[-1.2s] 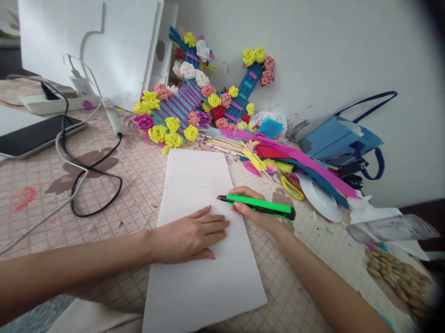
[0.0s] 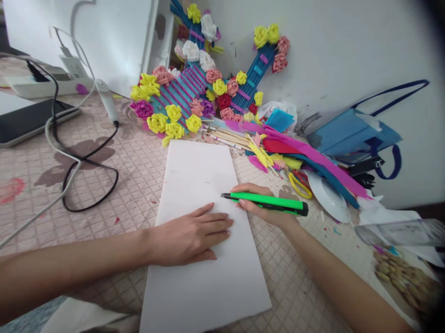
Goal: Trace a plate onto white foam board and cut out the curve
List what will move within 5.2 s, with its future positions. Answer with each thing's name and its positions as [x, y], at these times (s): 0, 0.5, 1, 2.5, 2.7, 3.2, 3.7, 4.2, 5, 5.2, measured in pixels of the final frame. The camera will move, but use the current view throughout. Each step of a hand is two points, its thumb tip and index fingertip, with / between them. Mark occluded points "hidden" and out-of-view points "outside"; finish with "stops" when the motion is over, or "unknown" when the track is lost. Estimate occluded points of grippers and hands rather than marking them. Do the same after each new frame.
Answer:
green utility knife: [266, 202] [264, 202] [263, 201] [272, 208] [274, 209] [281, 224] [289, 236] [296, 250] [302, 274] [307, 282]
right hand: [240, 201]/[232, 194] [239, 202]/[230, 194] [238, 202]/[229, 196] [247, 209]/[238, 201] [248, 211]/[239, 203] [253, 217]/[246, 209] [258, 226]/[252, 215] [263, 233]/[257, 222] [266, 246]/[262, 233] [269, 250]/[264, 237]

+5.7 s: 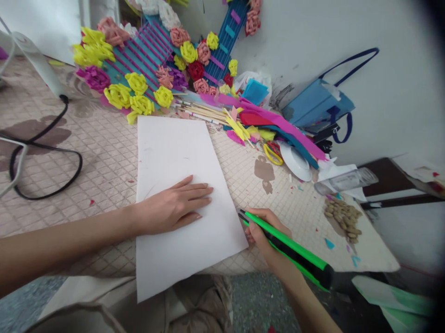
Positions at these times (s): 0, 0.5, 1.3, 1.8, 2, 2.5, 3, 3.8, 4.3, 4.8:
green utility knife: [284, 245] [280, 206] [239, 174] [238, 171] [237, 169] [239, 169] [247, 173] [257, 178] [272, 193] [280, 201]
white foam board: [183, 195] [186, 198] [186, 199] stops
left hand: [201, 216]/[213, 204] [208, 223]/[221, 205] [195, 242]/[213, 218] [195, 242]/[212, 217] [195, 241]/[212, 217] [195, 240]/[212, 218] [195, 240]/[213, 219] [195, 240]/[215, 218] stops
right hand: [252, 221]/[249, 214] [254, 191]/[253, 180] [217, 175]/[210, 168] [217, 175]/[209, 167] [216, 174]/[207, 168] [219, 176]/[210, 170] [226, 179]/[218, 172] [236, 182]/[229, 176] [246, 193]/[241, 186] [253, 197]/[246, 191]

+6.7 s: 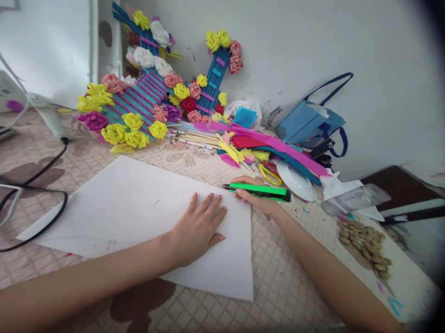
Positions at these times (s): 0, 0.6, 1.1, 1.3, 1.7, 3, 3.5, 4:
green utility knife: [257, 191] [257, 189] [258, 191] [261, 192] [264, 196] [279, 220] [281, 230] [284, 245]
right hand: [237, 191]/[231, 184] [236, 191]/[229, 184] [238, 193]/[231, 187] [241, 195]/[234, 188] [244, 198]/[236, 191] [254, 212]/[249, 203] [257, 218]/[253, 208] [259, 227]/[256, 218]

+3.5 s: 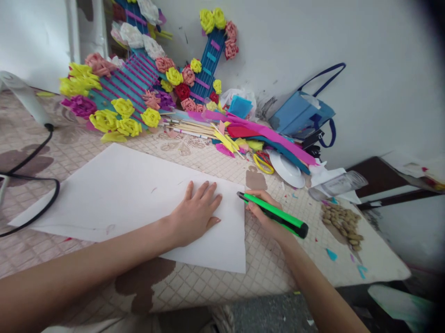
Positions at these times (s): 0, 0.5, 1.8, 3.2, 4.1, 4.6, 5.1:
green utility knife: [272, 212] [274, 225] [284, 246] [278, 241] [292, 240] [280, 207] [263, 193]
white foam board: [147, 202] [146, 200] [147, 200] [146, 200] [142, 200] [139, 203] [162, 214]
small white foam corner offcut: hidden hidden [243, 190] [243, 190] [243, 190] [245, 174] hidden
left hand: [218, 217]/[221, 198] [218, 217]/[220, 198] [217, 216]/[221, 196] [233, 237]/[239, 216] [230, 233]/[236, 213] [227, 238]/[234, 216] [222, 278]/[238, 248]
right hand: [250, 202]/[246, 194] [252, 211]/[249, 203] [258, 223]/[260, 211] [253, 221]/[252, 212] [265, 216]/[266, 206] [258, 192]/[259, 182] unknown

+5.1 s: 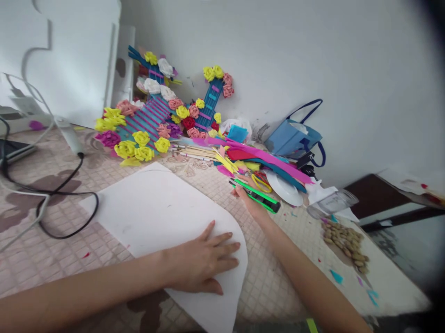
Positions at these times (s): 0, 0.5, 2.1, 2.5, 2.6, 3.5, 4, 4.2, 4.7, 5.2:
green utility knife: [261, 211] [244, 197] [272, 215] [253, 197] [246, 200] [253, 201] [203, 184] [189, 179] [186, 178] [180, 164]
white foam board: [170, 231] [176, 237] [186, 194] [187, 207] [188, 206] [194, 213] [190, 226] [188, 225] [184, 223] [183, 218]
left hand: [226, 295]/[240, 265] [155, 288]/[188, 248] [147, 198]/[152, 188] [148, 200]/[153, 195] [144, 199]/[149, 194] [161, 246]/[172, 211] [153, 222]/[163, 208] [150, 222]/[163, 208] stops

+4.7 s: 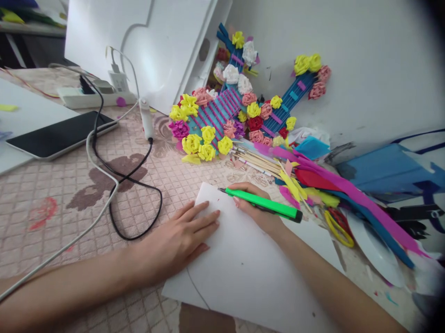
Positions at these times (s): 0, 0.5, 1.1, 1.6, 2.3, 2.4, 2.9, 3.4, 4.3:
green utility knife: [261, 203] [255, 180] [249, 173] [247, 172] [259, 173] [261, 184] [264, 209] [260, 210] [257, 214]
white foam board: [252, 266] [251, 258] [248, 246] [248, 246] [249, 251] [249, 251] [250, 254] stops
left hand: [205, 244]/[221, 229] [205, 245]/[222, 229] [207, 244]/[223, 228] [206, 244]/[222, 228] [207, 243]/[221, 228] [207, 242]/[222, 225] [204, 230]/[217, 218] stops
right hand: [235, 198]/[230, 190] [234, 192]/[227, 185] [231, 189]/[224, 184] [230, 189]/[222, 184] [242, 180]/[236, 171] [238, 187]/[233, 176] [235, 201]/[230, 192] [232, 202]/[227, 192] [231, 204]/[224, 192]

